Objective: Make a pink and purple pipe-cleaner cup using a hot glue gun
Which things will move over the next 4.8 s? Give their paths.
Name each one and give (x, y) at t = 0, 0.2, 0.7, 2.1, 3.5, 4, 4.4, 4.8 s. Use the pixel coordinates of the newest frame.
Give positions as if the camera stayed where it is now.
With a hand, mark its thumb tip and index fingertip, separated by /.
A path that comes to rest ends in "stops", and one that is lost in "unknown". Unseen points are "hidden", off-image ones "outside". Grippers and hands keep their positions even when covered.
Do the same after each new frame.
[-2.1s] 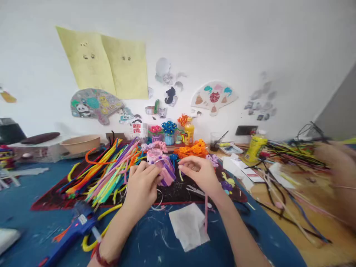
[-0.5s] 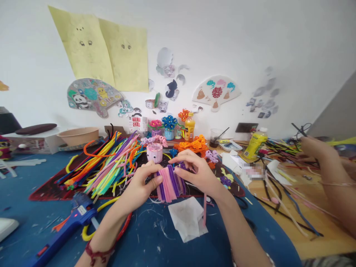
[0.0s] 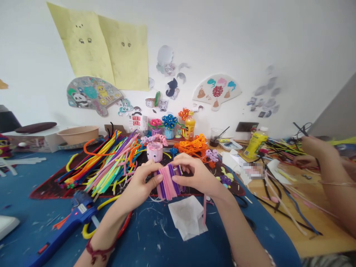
pink and purple pipe-cleaner cup: (169, 182) (168, 181) (169, 175) stops
left hand: (167, 174)/(167, 179) (166, 173)/(168, 179) (166, 172)/(168, 165) (169, 180)/(170, 161) (172, 175)/(171, 163) (172, 176)/(171, 164) (170, 176)/(168, 156) (171, 177)/(170, 161)
right hand: (171, 179)/(167, 168) (171, 178)/(168, 168) (170, 176)/(165, 164) (170, 178)/(165, 158) (170, 175)/(167, 164) (170, 173)/(167, 163) (172, 173)/(170, 156) (172, 173)/(169, 158)

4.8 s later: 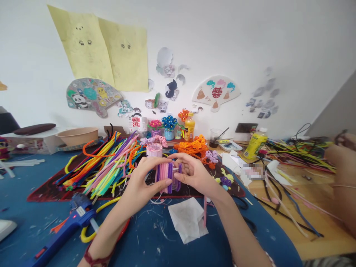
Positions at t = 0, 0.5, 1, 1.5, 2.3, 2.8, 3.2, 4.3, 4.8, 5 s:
left hand: (171, 179)/(170, 163) (172, 178)/(172, 165) (169, 176)/(168, 157) (169, 175)/(169, 160) (167, 175)/(167, 160) (166, 183)/(168, 158) (166, 185)/(167, 156) (167, 173)/(167, 157) (166, 170)/(165, 155) (165, 172)/(163, 156)
right hand: (172, 175)/(169, 159) (172, 173)/(173, 157) (172, 174)/(172, 161) (170, 171)/(173, 170) (169, 172)/(171, 169) (168, 180)/(170, 165) (169, 186)/(165, 162) (168, 173)/(170, 169) (167, 182)/(170, 172) (168, 189)/(169, 171)

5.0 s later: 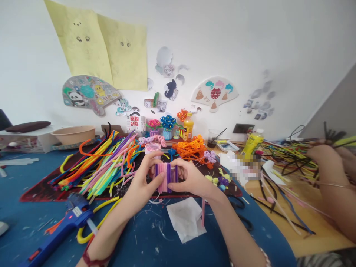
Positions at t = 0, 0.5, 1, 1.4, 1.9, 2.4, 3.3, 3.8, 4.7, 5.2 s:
pink and purple pipe-cleaner cup: (166, 177) (166, 178) (166, 178) (165, 178) (167, 183) (162, 177) (162, 160) (165, 170) (169, 166) (168, 169)
left hand: (165, 171)/(163, 156) (165, 172)/(164, 157) (165, 171)/(164, 156) (163, 170)/(164, 156) (166, 171)/(163, 159) (158, 165)/(152, 156) (156, 165)/(159, 163) (157, 166)/(160, 165) (162, 173)/(162, 153) (165, 179)/(167, 157)
right hand: (167, 188)/(168, 171) (168, 172)/(169, 172) (168, 172)/(170, 173) (168, 167)/(169, 175) (168, 169)/(172, 177) (180, 156)/(186, 171) (183, 167)/(181, 162) (166, 185)/(167, 158) (164, 182)/(169, 154) (164, 187)/(166, 155)

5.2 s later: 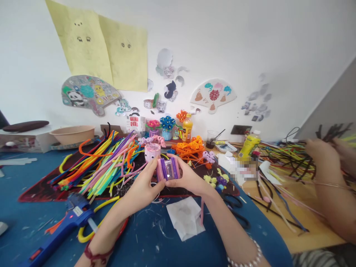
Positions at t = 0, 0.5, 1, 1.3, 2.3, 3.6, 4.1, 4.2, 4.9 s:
pink and purple pipe-cleaner cup: (169, 169) (168, 170) (166, 166) (159, 162) (156, 170) stops
pink pipe cleaner: hidden hidden hidden (198, 173) (153, 156) (157, 160) (152, 158) (152, 159) (167, 162)
left hand: (166, 179)/(167, 157) (163, 180)/(165, 156) (166, 170)/(163, 156) (159, 167)/(157, 163) (146, 155)/(145, 155) (158, 164)/(157, 164) (145, 157)/(143, 157) (148, 158)/(146, 159) (166, 168)/(161, 181)
right hand: (165, 187)/(166, 156) (165, 186)/(165, 156) (164, 185)/(172, 145) (196, 162)/(202, 171) (169, 158)/(168, 158) (162, 168)/(162, 169) (159, 166)/(158, 173) (160, 164)/(157, 162) (171, 158)/(167, 160)

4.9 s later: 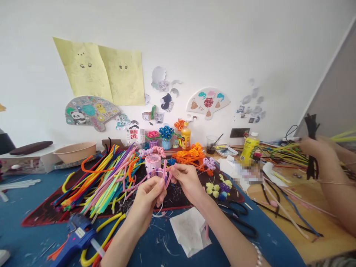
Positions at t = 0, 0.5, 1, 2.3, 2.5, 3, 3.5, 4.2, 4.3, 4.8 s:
pink pipe cleaner: (166, 174) (169, 175) (167, 173) (163, 175) (162, 174) (160, 180) stops
left hand: (165, 180)/(163, 194) (169, 180)/(164, 195) (166, 181)/(162, 176) (157, 182)/(160, 176) (156, 177)/(158, 179) (157, 179)/(158, 187) (156, 182)/(160, 185) (160, 179)/(160, 186) (160, 179)/(160, 187) (161, 180)/(161, 182)
right hand: (170, 169)/(167, 171) (168, 171)/(164, 173) (168, 167)/(168, 175) (167, 168)/(166, 171) (167, 169)/(166, 172) (162, 180)/(160, 179) (161, 181)/(163, 185) (161, 178)/(162, 184) (162, 180)/(162, 185) (160, 181)/(160, 186)

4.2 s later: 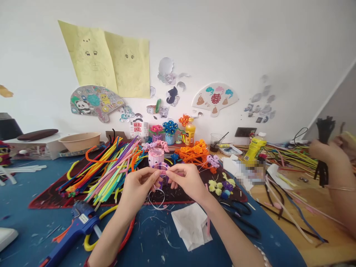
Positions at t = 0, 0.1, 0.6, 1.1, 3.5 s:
pink pipe cleaner: (163, 173) (163, 174) (164, 174) (163, 169) (149, 185)
blue hot glue gun: (78, 226) (78, 226) (78, 226) (78, 226) (95, 226)
left hand: (163, 172)/(163, 180) (164, 173)/(163, 180) (165, 174)/(165, 176) (159, 170)/(160, 170) (106, 233)/(112, 221)
right hand: (165, 172)/(165, 178) (166, 173)/(165, 179) (164, 175)/(163, 180) (165, 170)/(166, 172) (158, 187)/(158, 189)

